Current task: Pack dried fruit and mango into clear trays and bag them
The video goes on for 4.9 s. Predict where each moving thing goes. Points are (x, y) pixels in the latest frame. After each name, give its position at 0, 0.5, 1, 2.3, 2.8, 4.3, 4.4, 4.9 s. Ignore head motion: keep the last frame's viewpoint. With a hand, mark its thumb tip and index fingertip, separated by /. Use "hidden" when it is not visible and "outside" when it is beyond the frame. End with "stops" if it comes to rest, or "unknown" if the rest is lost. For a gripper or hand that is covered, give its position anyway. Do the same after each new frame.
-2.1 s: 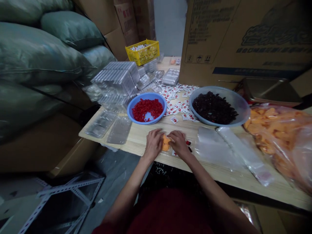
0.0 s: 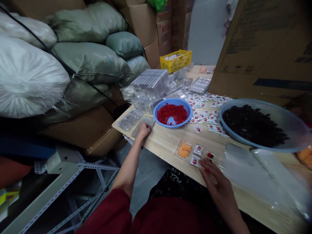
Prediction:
clear compartment tray of dried fruit: (196, 155) (196, 155) (196, 155) (202, 165) (201, 159) (202, 152) (200, 152) (217, 159)
clear flat tray lid: (144, 126) (140, 127) (199, 161) (206, 166) (208, 160) (208, 154) (206, 153) (223, 160)
clear plastic packaging bag: hidden hidden hidden (255, 167) (255, 167) (247, 166) (247, 165) (252, 166)
orange dried mango slice: (186, 147) (186, 147) (186, 147) (190, 156) (188, 155) (190, 150) (189, 150) (202, 154)
left hand: (150, 128)/(151, 129) (135, 124)/(137, 126) (188, 164)/(185, 163) (190, 156)/(191, 152) (195, 159)/(193, 153) (196, 153)/(195, 147) (194, 153)/(194, 146) (209, 157)/(206, 150)
right hand: (202, 172)/(200, 163) (199, 174)/(196, 164) (213, 175)/(211, 168) (224, 169)/(221, 163) (244, 170)/(244, 164) (241, 174)/(242, 173) (244, 175)/(240, 172) (251, 172)/(251, 178)

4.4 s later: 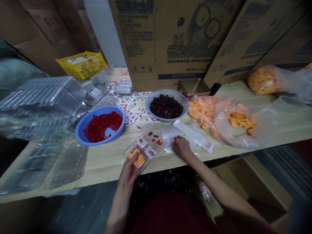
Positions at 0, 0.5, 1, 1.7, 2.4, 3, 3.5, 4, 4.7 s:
clear compartment tray of dried fruit: (146, 148) (157, 145) (164, 149) (166, 149) (172, 145) (180, 141) (180, 143) (179, 148) (249, 182)
clear flat tray lid: (146, 148) (157, 145) (164, 149) (166, 149) (172, 145) (180, 141) (179, 143) (178, 148) (248, 182)
clear plastic packaging bag: (173, 137) (174, 137) (174, 138) (172, 139) (176, 141) (182, 140) (181, 143) (184, 149) (251, 182)
orange dried mango slice: (134, 154) (145, 150) (152, 157) (155, 152) (162, 149) (169, 147) (172, 147) hidden hidden
left hand: (138, 154)/(137, 147) (150, 149)/(148, 144) (159, 156)/(155, 150) (162, 152)/(160, 147) (169, 147)/(168, 145) (176, 148)/(174, 144) (171, 157)/(169, 157) (174, 162)/(169, 156) (176, 158)/(170, 150)
right hand: (176, 144)/(174, 144) (176, 140)/(178, 144) (177, 139)/(178, 141) (172, 135)/(171, 137) (175, 144)/(174, 144) (174, 143)/(172, 145) (165, 159)/(162, 157) (185, 162)/(177, 152) (259, 183)/(254, 180)

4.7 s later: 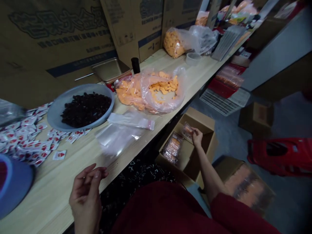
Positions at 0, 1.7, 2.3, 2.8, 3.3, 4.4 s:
clear compartment tray: outside outside outside hidden hidden (46, 204)
left hand: (101, 173)/(94, 167) outside outside unknown

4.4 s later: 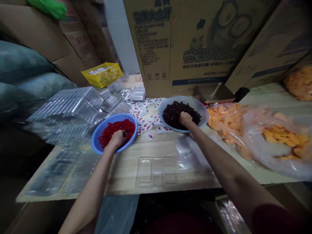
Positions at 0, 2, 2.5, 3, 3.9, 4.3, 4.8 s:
red dried fruit piece: (123, 135) (164, 157) stops
dark dried fruit piece: (181, 118) (168, 159) stops
red dried fruit piece: hidden (126, 132) (167, 166) stops
dark dried fruit piece: hidden (185, 120) (183, 130) (169, 163) stops
small clump of red dried fruit: hidden hidden hidden hidden (127, 135) (125, 130) (134, 138)
left hand: (128, 136)/(126, 136) (127, 133)/(127, 132) (167, 166)/(169, 167) (149, 140)/(150, 139) (129, 138)/(130, 136) (128, 130)/(124, 131) (135, 141)/(134, 139)
right hand: (181, 117)/(180, 116) (185, 121)/(184, 121) (183, 130)/(182, 130) (168, 163)/(167, 166) (182, 121)/(180, 121) (184, 157)/(182, 156) (186, 167)/(183, 168)

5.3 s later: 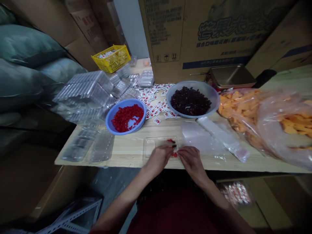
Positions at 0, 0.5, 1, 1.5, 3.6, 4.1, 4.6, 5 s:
small white and red sachet: (157, 121) (157, 119) (158, 132) (160, 141) stops
small white and red sachet: hidden (164, 113) (176, 133) (163, 153) (159, 151) stops
orange dried mango slice: hidden hidden hidden hidden hidden hidden (275, 128) (302, 127)
open plastic bag of mango slices: (273, 124) (273, 124) (273, 124) (273, 124) (292, 111) (270, 120) stops
left hand: (171, 150)/(174, 152) (158, 122)/(157, 118) (157, 131)/(162, 125) (158, 140)/(160, 136) unknown
right hand: (181, 154)/(177, 153) (167, 117)/(163, 116) (176, 134)/(174, 135) (163, 152)/(161, 150) (295, 114)/(300, 119) (278, 134)/(277, 134) (269, 132)/(270, 128) (293, 129)/(301, 130)

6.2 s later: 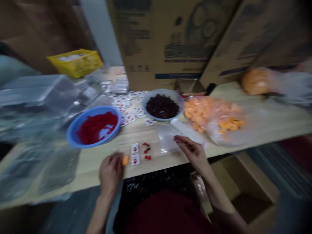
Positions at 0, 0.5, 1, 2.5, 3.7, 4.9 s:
orange dried mango slice: (126, 160) (134, 156) (126, 160) stops
orange dried mango slice: hidden hidden (238, 140) (127, 151) stops
left hand: (123, 159)/(124, 158) (134, 153)/(131, 145) (134, 153)/(135, 148) (118, 157)/(117, 147) (141, 165)/(141, 168) (131, 174)/(133, 175)

